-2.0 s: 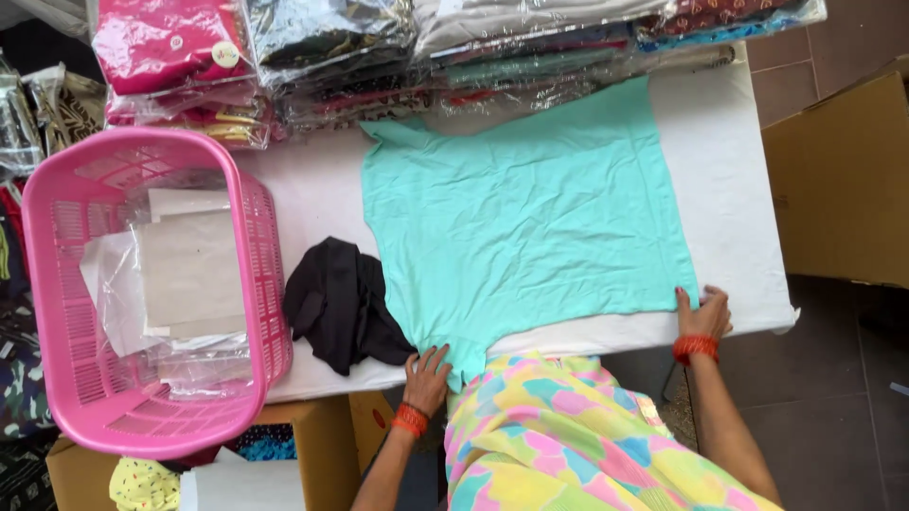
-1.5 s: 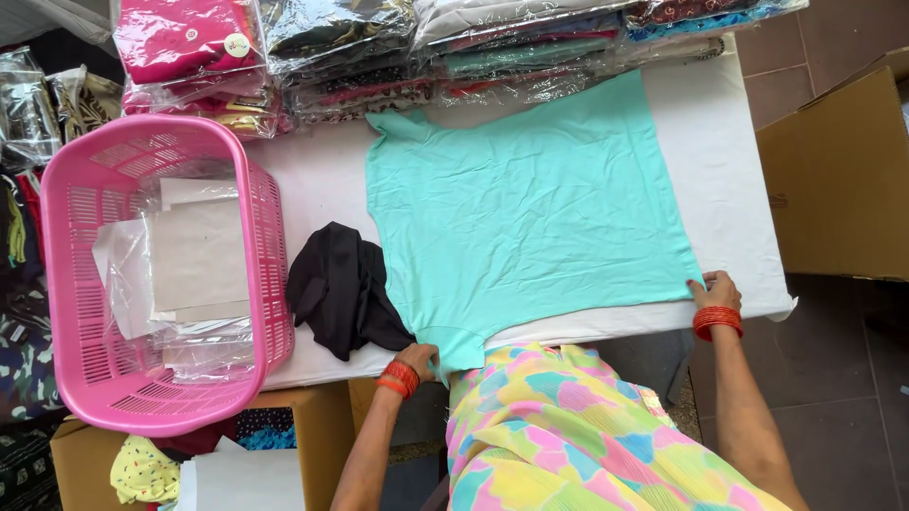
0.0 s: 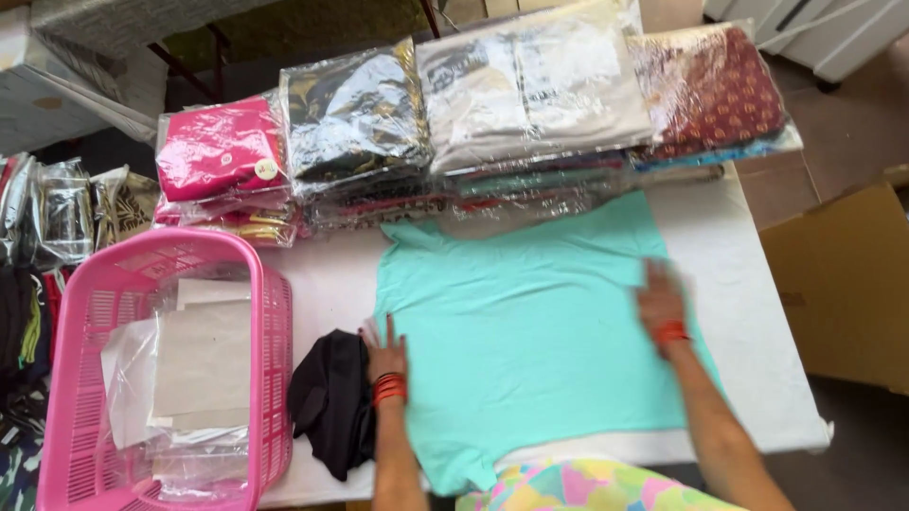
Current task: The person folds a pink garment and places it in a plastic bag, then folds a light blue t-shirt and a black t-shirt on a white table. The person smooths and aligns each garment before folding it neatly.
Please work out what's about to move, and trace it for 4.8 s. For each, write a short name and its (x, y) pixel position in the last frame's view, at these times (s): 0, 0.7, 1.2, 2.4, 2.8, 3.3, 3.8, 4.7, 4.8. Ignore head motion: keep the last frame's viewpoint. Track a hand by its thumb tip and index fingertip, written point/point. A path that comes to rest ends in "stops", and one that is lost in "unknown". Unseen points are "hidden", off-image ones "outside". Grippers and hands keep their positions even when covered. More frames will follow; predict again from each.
light blue t-shirt: (533, 341) (538, 337) (536, 328) (532, 328) stops
left hand: (415, 340)/(399, 318) (413, 268)/(402, 248) (464, 272)/(451, 246) (448, 261)/(433, 237) (441, 348)/(421, 324) (472, 379)/(454, 351) (471, 401)/(450, 373) (450, 454)/(447, 444) (467, 425)/(458, 402)
right hand: (627, 291)/(640, 264) (614, 237)/(626, 207) (572, 260)/(581, 229) (623, 229)/(652, 208) (672, 284)/(704, 262) (667, 317)/(693, 318) (682, 331)/(713, 326) (661, 375)/(694, 356) (596, 378)/(615, 349)

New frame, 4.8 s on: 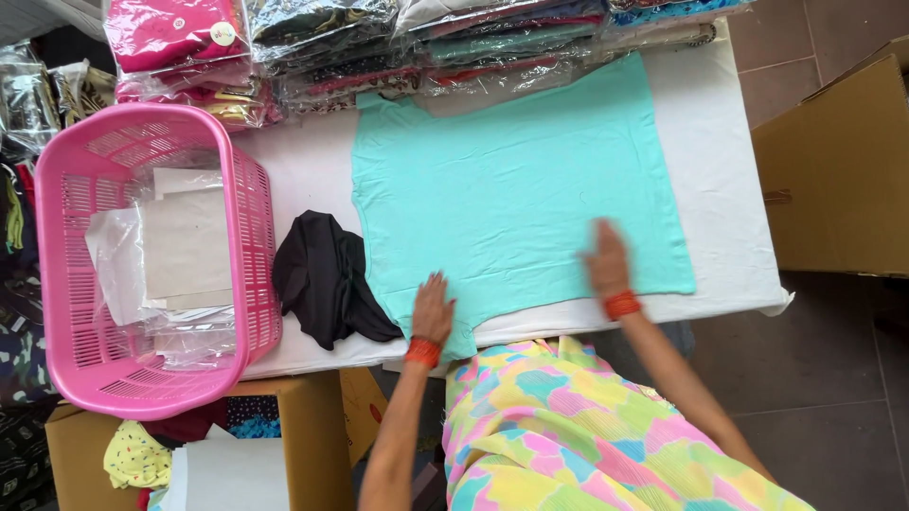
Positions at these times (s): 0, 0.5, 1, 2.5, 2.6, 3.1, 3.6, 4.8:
light blue t-shirt: (516, 203) (522, 205) (529, 200) (511, 183) (512, 182) (511, 178) (514, 178) (518, 191)
left hand: (453, 301)/(445, 280) (404, 304)/(381, 283) (406, 312)/(391, 314) (384, 235)/(365, 222) (377, 248)/(360, 238) (394, 251)/(375, 249) (387, 249)/(373, 246) (438, 281)/(433, 262)
right hand: (581, 255)/(602, 225) (662, 260)/(700, 236) (665, 292)/(693, 263) (668, 213)/(666, 208) (655, 217)/(670, 204) (661, 211)/(673, 205) (662, 201)/(672, 194) (543, 284)/(548, 245)

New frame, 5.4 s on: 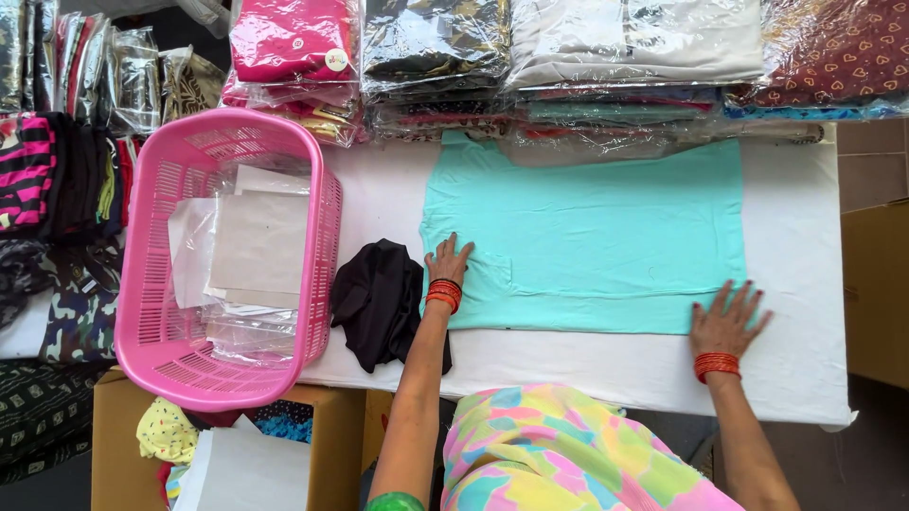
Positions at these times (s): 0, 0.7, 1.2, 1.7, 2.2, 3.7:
light blue t-shirt: (585, 241) (579, 247) (573, 248) (586, 259) (589, 271) (582, 269)
left hand: (462, 263)/(468, 238) (464, 179)/(449, 153) (465, 152)/(444, 152) (453, 204)/(451, 197) (468, 275)/(466, 266) (428, 212)/(424, 207)
right hand: (693, 302)/(728, 276) (718, 199)/(700, 169) (692, 151)/(682, 145) (724, 204)/(717, 198) (742, 263)/(726, 254) (742, 209)/(744, 205)

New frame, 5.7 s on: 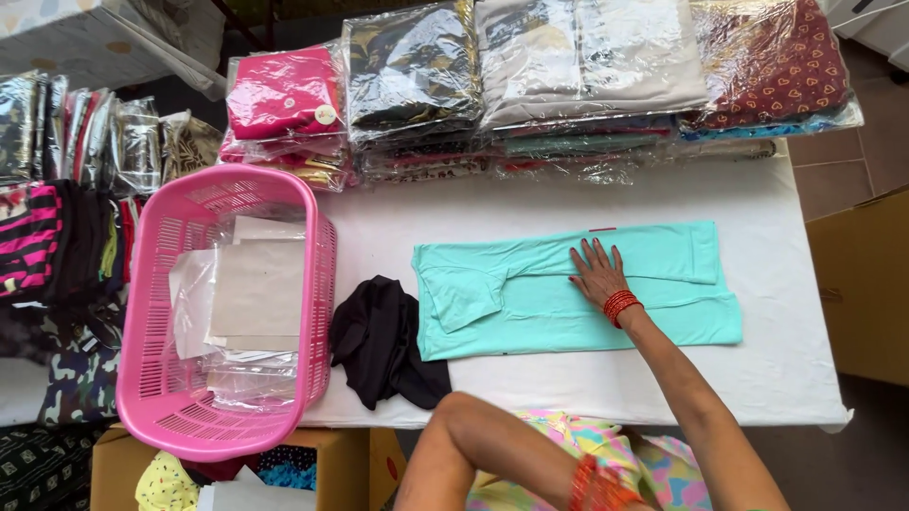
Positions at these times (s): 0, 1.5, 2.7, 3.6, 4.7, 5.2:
light blue t-shirt: (574, 291) (560, 292) (565, 298) (534, 303) (471, 303) (473, 304)
left hand: (820, 165)/(804, 139) (483, 285)/(460, 258) (507, 323)/(494, 296) (459, 344)/(445, 325) (411, 348)/(402, 331) (507, 257)/(504, 240)
right hand: (568, 278)/(569, 249) (530, 303)/(537, 269) (700, 278)/(729, 286) (629, 258)/(641, 263) (426, 317)/(431, 304) (535, 360)/(533, 340)

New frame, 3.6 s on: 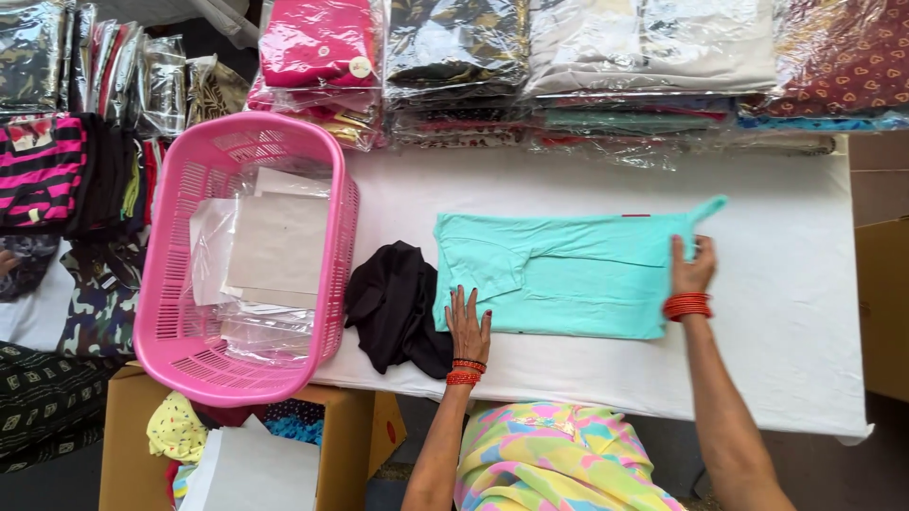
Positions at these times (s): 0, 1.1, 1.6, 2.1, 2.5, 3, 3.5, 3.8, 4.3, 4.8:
light blue t-shirt: (568, 275) (506, 270) (503, 272) (502, 272) (506, 264) (510, 276) (507, 272) (502, 276) (509, 264) (497, 262)
left hand: (488, 310)/(474, 289) (441, 309)/(431, 291) (544, 225)/(542, 208) (563, 213)/(562, 205) (540, 261)/(541, 233) (461, 225)/(454, 214) (455, 220)/(448, 208) (500, 266)/(494, 233) (469, 224)/(454, 197) (452, 286)/(437, 259)
right hand: (672, 237)/(684, 243) (457, 279)/(462, 267) (561, 333)/(562, 312) (570, 332)/(565, 319) (542, 292)/(549, 260) (545, 254)/(557, 223) (546, 238)/(561, 208) (517, 270)/(531, 237) (550, 232)/(582, 207) (553, 306)/(578, 278)

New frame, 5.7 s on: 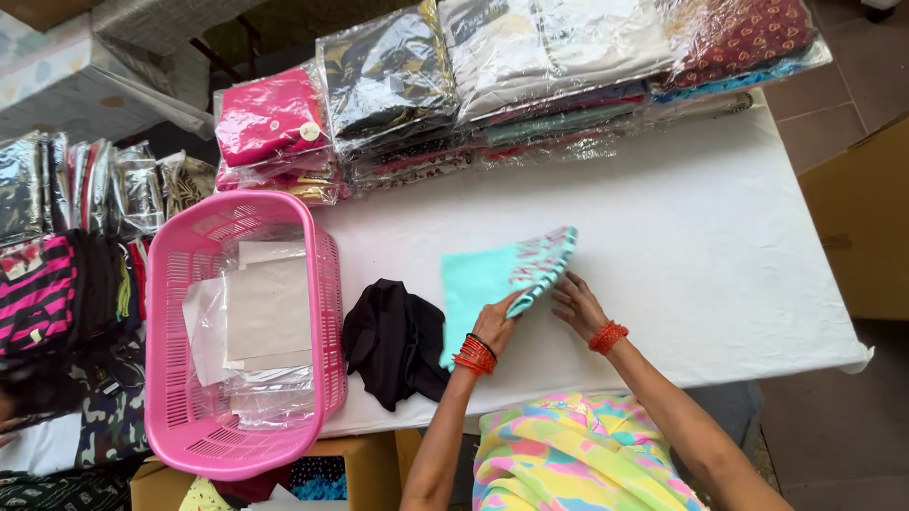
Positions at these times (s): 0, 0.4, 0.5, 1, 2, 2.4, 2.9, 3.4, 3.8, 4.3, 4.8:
light blue t-shirt: (500, 291) (617, 323) (623, 323) (585, 265) (588, 261) (603, 271) (599, 279) (596, 285) (580, 286) (593, 274) (584, 278)
left hand: (521, 311)/(529, 289) (568, 331)/(571, 333) (566, 331)/(573, 331) (503, 287)/(502, 286) (582, 335)/(572, 332) (598, 348)/(587, 341) (575, 304)/(563, 301) (575, 261)/(559, 234) (521, 241)/(510, 219) (502, 251)/(475, 240) (568, 305)/(544, 279)
right hand: (563, 284)/(563, 271) (670, 305)/(673, 302) (687, 312)/(684, 305) (647, 239)/(647, 229) (661, 283)/(666, 279) (676, 293)/(683, 286) (637, 287)/(653, 258) (575, 255)/(563, 229) (577, 198)/(589, 169) (642, 215)/(672, 190) (627, 277)/(646, 247)

